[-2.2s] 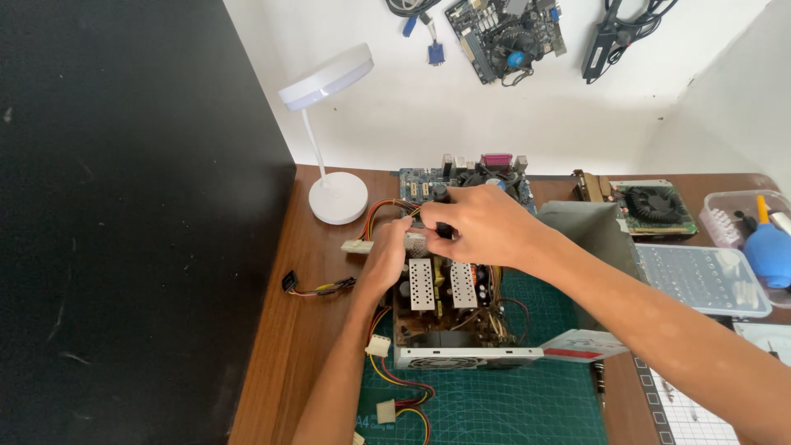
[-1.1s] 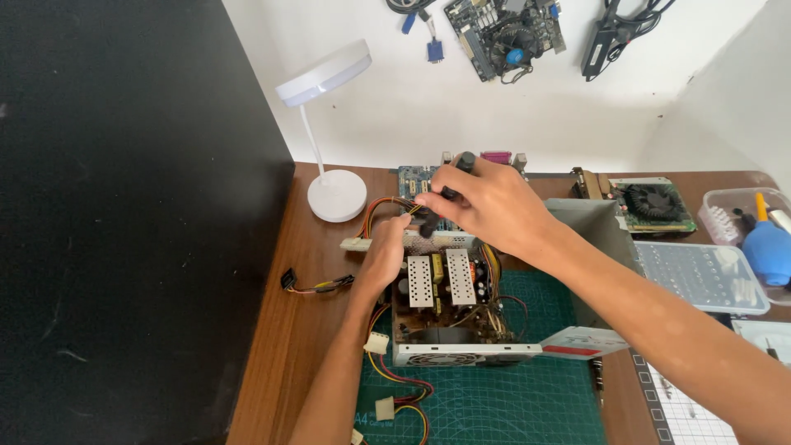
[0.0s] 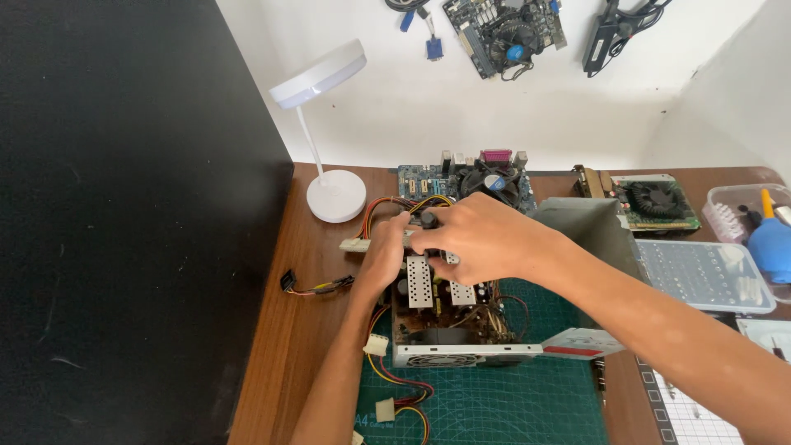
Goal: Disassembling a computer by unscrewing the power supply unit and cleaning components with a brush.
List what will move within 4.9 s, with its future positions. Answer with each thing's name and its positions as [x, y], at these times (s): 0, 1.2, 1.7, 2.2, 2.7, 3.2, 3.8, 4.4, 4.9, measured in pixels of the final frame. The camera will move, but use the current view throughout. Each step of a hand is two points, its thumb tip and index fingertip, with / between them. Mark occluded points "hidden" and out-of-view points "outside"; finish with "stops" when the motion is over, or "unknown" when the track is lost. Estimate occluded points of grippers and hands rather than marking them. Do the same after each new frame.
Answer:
black cleaning brush: [433, 245] [441, 234] [436, 234] [433, 240] [445, 223] [450, 211] [461, 216] hidden hidden
left hand: [413, 216]/[421, 206] [406, 216]/[413, 216] [409, 207]/[431, 232] [405, 222]/[417, 236] [413, 215]/[422, 241] [417, 210]/[435, 212] [423, 214]/[435, 226] stops
right hand: [434, 258]/[423, 252] [424, 239]/[431, 243] [414, 249]/[392, 182] [428, 257]/[412, 232] [434, 226]/[436, 221] [438, 210]/[440, 210] [448, 208]/[448, 209] [459, 191]/[443, 179] [460, 189]/[454, 185]

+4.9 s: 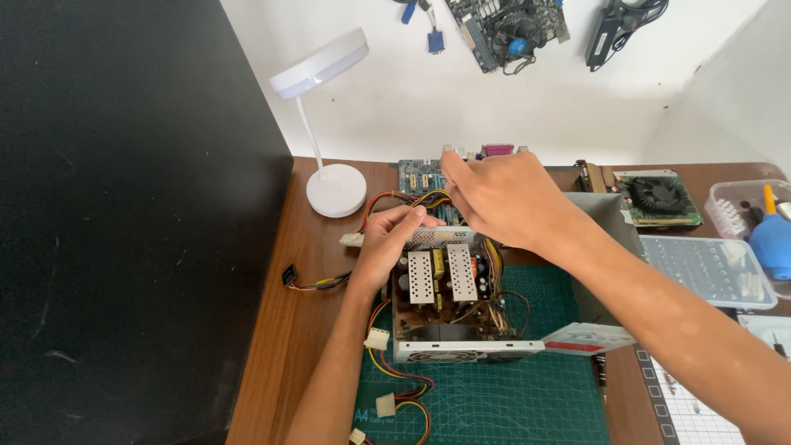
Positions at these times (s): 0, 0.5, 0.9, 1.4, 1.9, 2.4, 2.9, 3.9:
black cleaning brush: hidden [452, 205] [457, 214] [461, 227] [463, 235] [458, 224] [460, 216] [455, 236]
right hand: [463, 182]/[457, 178] [446, 209]/[445, 201] [437, 226]/[442, 212] [444, 244]/[464, 237] [443, 248]/[462, 239] [434, 204]/[435, 202] [436, 217]/[451, 209] [443, 243]/[438, 231]

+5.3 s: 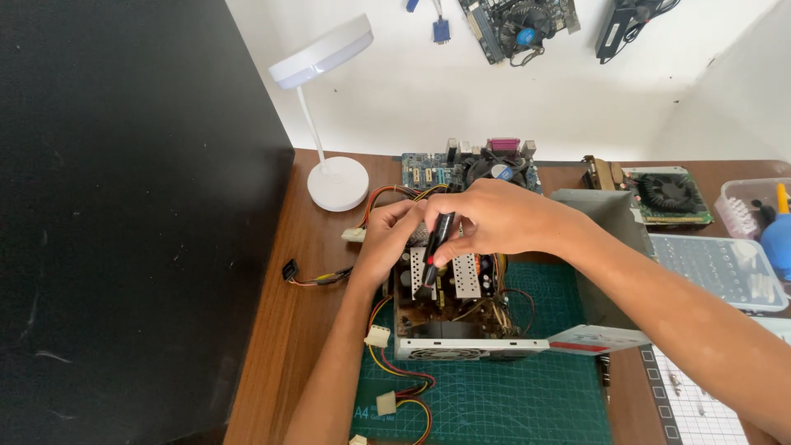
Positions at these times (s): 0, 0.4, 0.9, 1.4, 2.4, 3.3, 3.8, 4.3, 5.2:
black cleaning brush: [439, 239] [436, 229] [435, 212] [437, 247] [440, 230] [436, 225] [436, 231] [438, 241] [439, 237]
right hand: [436, 267]/[427, 229] [429, 257]/[424, 221] [436, 226]/[435, 200] [428, 261]/[422, 236] [432, 234]/[430, 226] [426, 234]/[432, 222] [419, 253]/[426, 229] [418, 250]/[427, 240] [423, 249]/[432, 240]

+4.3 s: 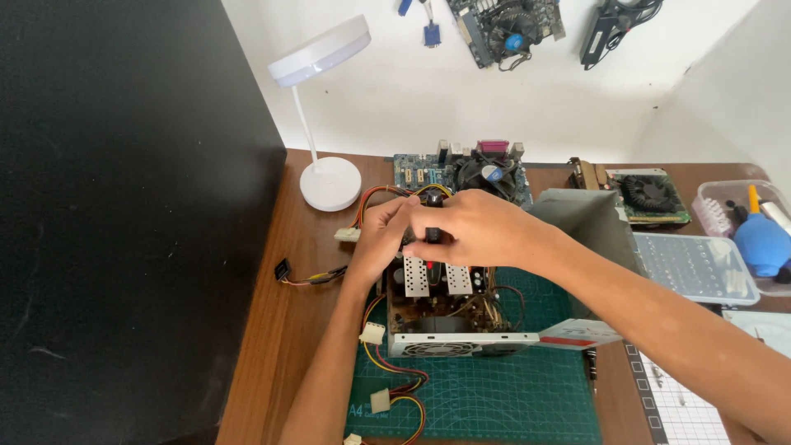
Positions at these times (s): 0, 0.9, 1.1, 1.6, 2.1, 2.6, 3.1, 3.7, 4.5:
black cleaning brush: [433, 239] [433, 235] [430, 214] [433, 253] [434, 245] [440, 246] [450, 227] [450, 226] [451, 250]
left hand: [410, 200]/[421, 224] [417, 202]/[427, 218] [415, 205]/[424, 221] [414, 204]/[422, 224] [415, 202]/[426, 220] [415, 202]/[429, 218] [420, 199]/[429, 217] stops
right hand: [413, 248]/[421, 238] [417, 247]/[426, 238] [417, 229]/[422, 221] [419, 278]/[427, 258] [428, 259]/[423, 249] [429, 264]/[412, 221] [432, 244]/[445, 229] [434, 243]/[446, 232] [439, 267]/[440, 257]

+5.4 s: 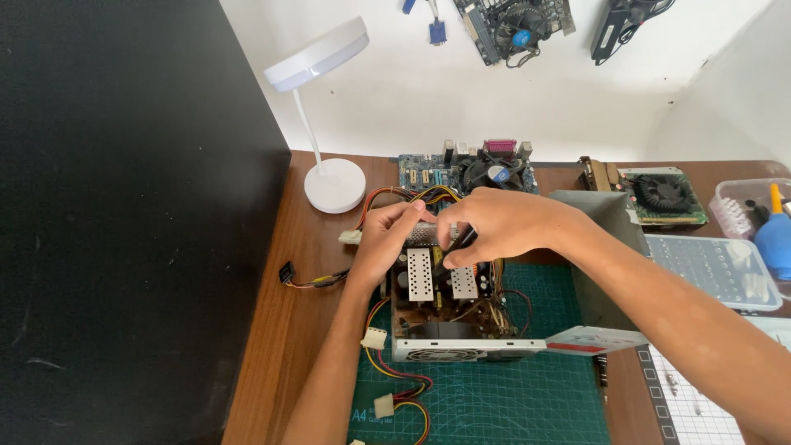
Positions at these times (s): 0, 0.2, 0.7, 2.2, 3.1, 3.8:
black cleaning brush: [456, 250] [458, 247] [461, 244] [432, 231] [432, 241] [457, 233]
left hand: [423, 204]/[432, 219] [423, 202]/[434, 217] [424, 202]/[435, 215] [418, 205]/[427, 223] [422, 203]/[432, 221] [421, 204]/[404, 233]
right hand: [442, 261]/[442, 252] [437, 261]/[438, 254] [442, 265]/[449, 259] [435, 246]/[421, 228] [430, 243]/[429, 231] [426, 220]/[470, 221]

